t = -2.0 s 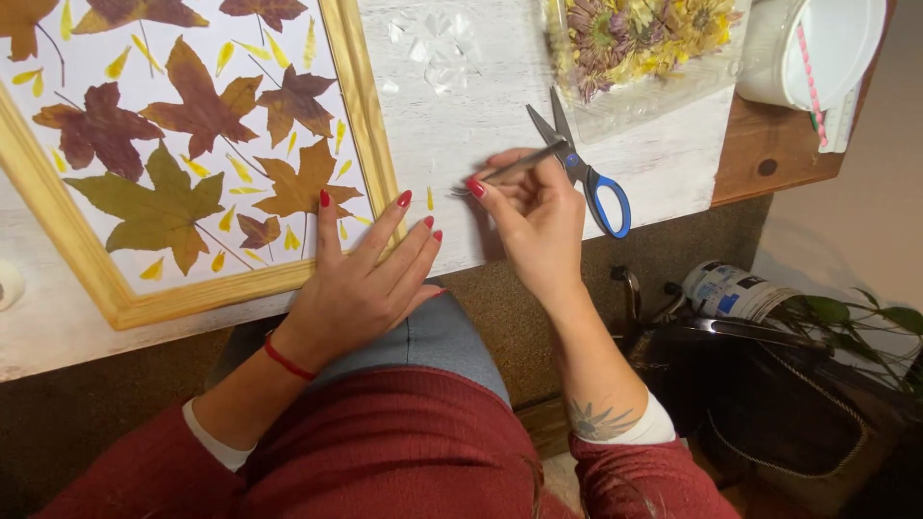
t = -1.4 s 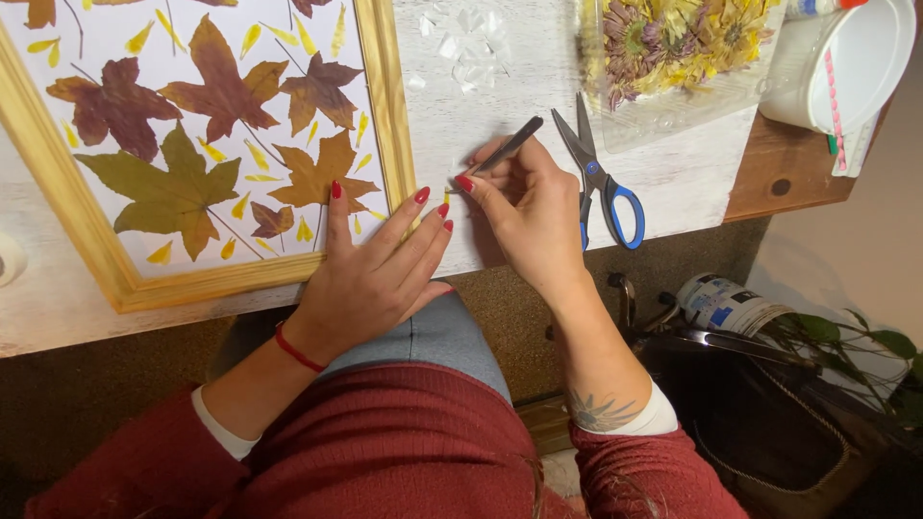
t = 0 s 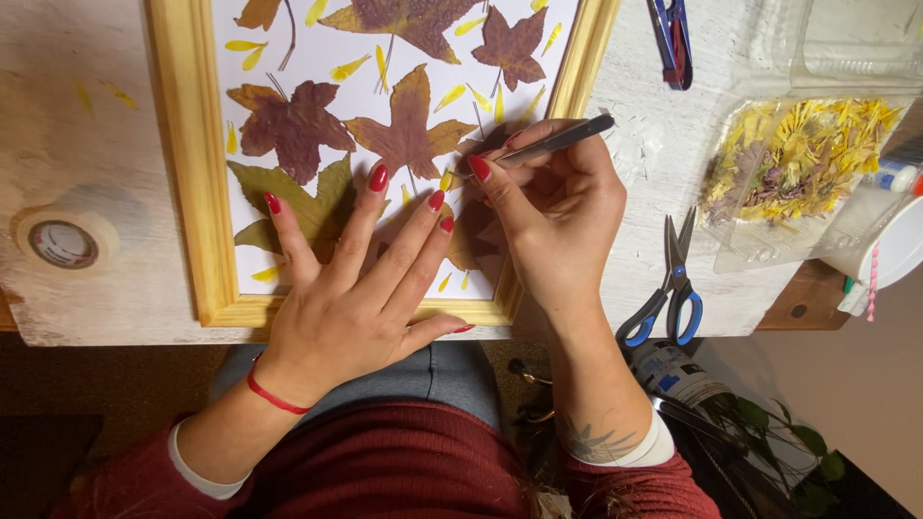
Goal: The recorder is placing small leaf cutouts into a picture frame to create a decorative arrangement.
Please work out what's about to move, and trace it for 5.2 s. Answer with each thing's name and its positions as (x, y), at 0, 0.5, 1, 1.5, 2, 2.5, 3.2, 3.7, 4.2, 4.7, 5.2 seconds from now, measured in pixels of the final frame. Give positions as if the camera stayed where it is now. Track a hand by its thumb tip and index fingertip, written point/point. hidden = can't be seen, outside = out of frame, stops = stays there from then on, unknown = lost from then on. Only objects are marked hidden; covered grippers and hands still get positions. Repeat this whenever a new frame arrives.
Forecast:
metal tweezers: (537, 147) (533, 149) (537, 151) (545, 152) (595, 213) (599, 229) (608, 232) (606, 233) (642, 251) (595, 245) (583, 263)
roll of white tape: (66, 241) (66, 241) (66, 241) (66, 241) (66, 241) (66, 241) (66, 241) (66, 241) (66, 241) (71, 262) (76, 283)
left hand: (466, 318)/(441, 221) (470, 330)/(445, 219) (469, 330)/(448, 222) (470, 333)/(451, 217) (476, 336)/(456, 218) (483, 338)/(451, 211) (470, 318)/(437, 201) (474, 328)/(455, 194) (410, 325)/(390, 216) (152, 276)/(100, 237) (106, 320)/(38, 270)
right hand: (486, 167)/(517, 139) (483, 164)/(510, 142) (486, 165)/(511, 145) (490, 166)/(521, 145) (544, 216)/(587, 205) (542, 236)/(585, 223) (553, 235)/(591, 223) (552, 234)/(590, 224) (592, 246)/(621, 237) (577, 244)/(585, 233) (566, 265)/(570, 259)

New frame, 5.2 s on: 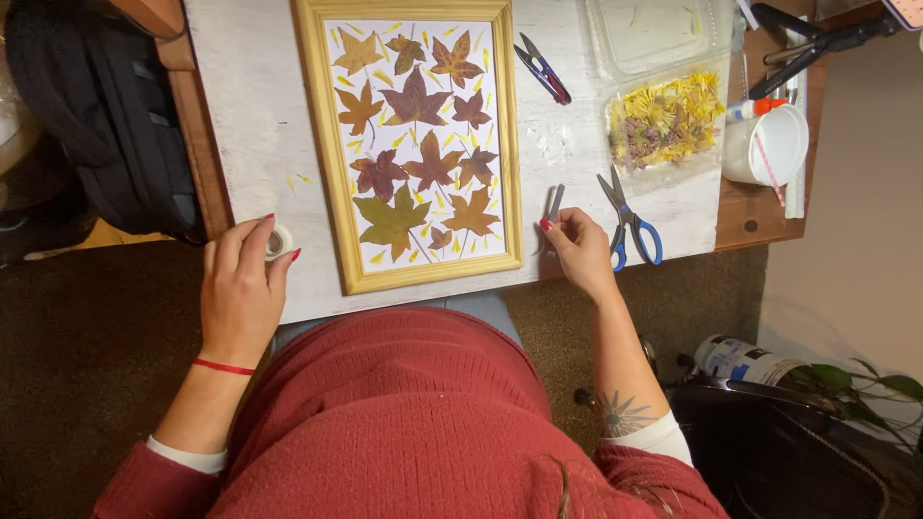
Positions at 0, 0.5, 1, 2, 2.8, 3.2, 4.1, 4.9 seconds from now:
metal tweezers: (552, 213) (539, 223) (554, 219) (554, 205) (548, 197) (560, 191) (568, 197) (571, 199)
roll of white tape: (275, 242) (396, 267) (456, 286) (451, 267) (303, 217) (287, 222) stops
left hand: (290, 256)/(272, 220) (401, 287)/(404, 244) (463, 304)/(474, 268) (457, 282)/(459, 243) (314, 232)/(304, 203) (365, 262)/(363, 237) (414, 284)/(433, 245) (434, 279)/(444, 223)
right hand: (547, 225)/(550, 224) (541, 237)/(552, 232) (479, 280)/(474, 256) (550, 221)/(562, 209) (552, 204)/(563, 199) (560, 198)/(574, 190) (568, 205)/(581, 196) (572, 205)/(583, 196)

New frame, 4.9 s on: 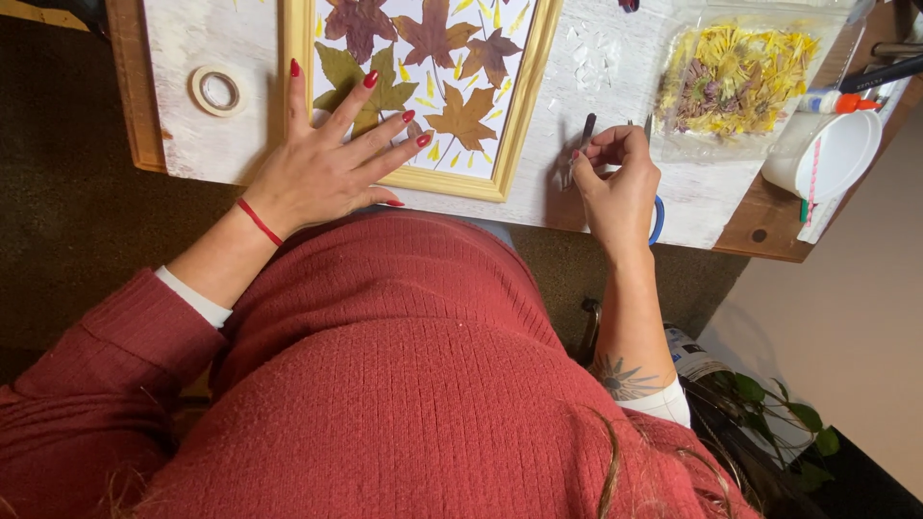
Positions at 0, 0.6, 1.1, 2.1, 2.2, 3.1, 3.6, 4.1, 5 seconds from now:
metal tweezers: (583, 146) (584, 140) (584, 139) (548, 48) (493, 28) (405, 1) (414, 3) outside outside
left hand: (397, 208)/(421, 142) (410, 180)/(424, 99) (408, 178)/(422, 94) (402, 189)/(410, 112) (403, 190)/(412, 107) (404, 192)/(408, 107) (403, 194)/(402, 115) (404, 198)/(405, 110) (404, 196)/(399, 106)
right hand: (580, 154)/(596, 146) (582, 151)/(601, 140) (579, 151)/(600, 140) (548, 56)/(551, 39) (493, 39)/(502, 12) (403, 23)/outside (411, 18)/outside (396, 23)/outside (387, 20)/outside

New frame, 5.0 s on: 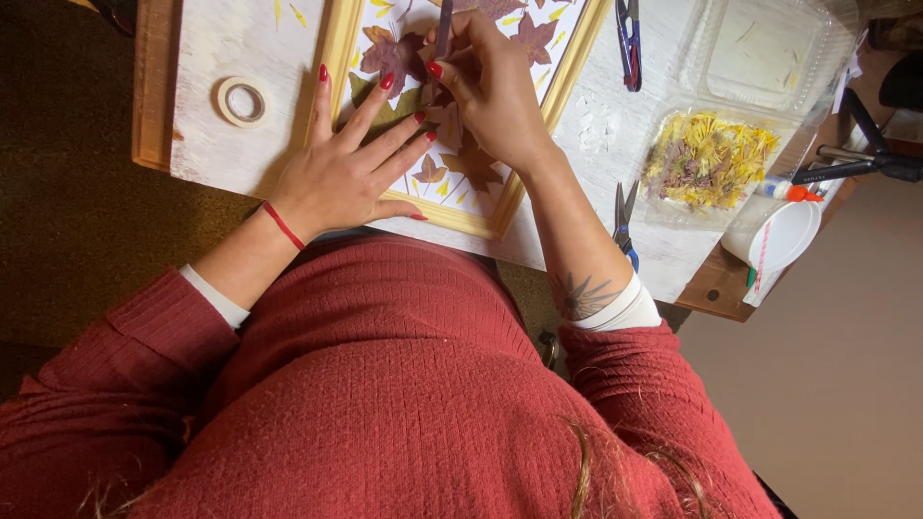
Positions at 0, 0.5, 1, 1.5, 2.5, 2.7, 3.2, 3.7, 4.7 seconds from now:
metal tweezers: (441, 46) (472, 41) (608, 168) (586, 172) (604, 179) (600, 184) stops
roll of white tape: (242, 101) (242, 101) (242, 101) (237, 99) (292, 121) (366, 163) (434, 246) (434, 253) (438, 263)
blue-handled scissors: (623, 234) (623, 234) (623, 234) (623, 234) (623, 234) (623, 234) (623, 234) (623, 230) (663, 267)
small yellow petal: (425, 105) (436, 111) (557, 182) (544, 182) (560, 185) stops
left hand: (419, 221)/(426, 138) (417, 221)/(416, 143) (261, 132)/(257, 93) (267, 128)/(264, 90) (312, 151)/(314, 105) (376, 195)/(388, 149) (443, 274)/(470, 241) (444, 284)/(467, 251) (446, 296)/(467, 259)
right hand: (439, 64)/(437, 36) (468, 63)/(473, 40) (599, 169)/(612, 158) (579, 175)/(594, 164) (602, 186)/(611, 176) (601, 192)/(614, 179) (552, 227)/(556, 220) (612, 259)/(643, 242) (635, 321)/(634, 268)

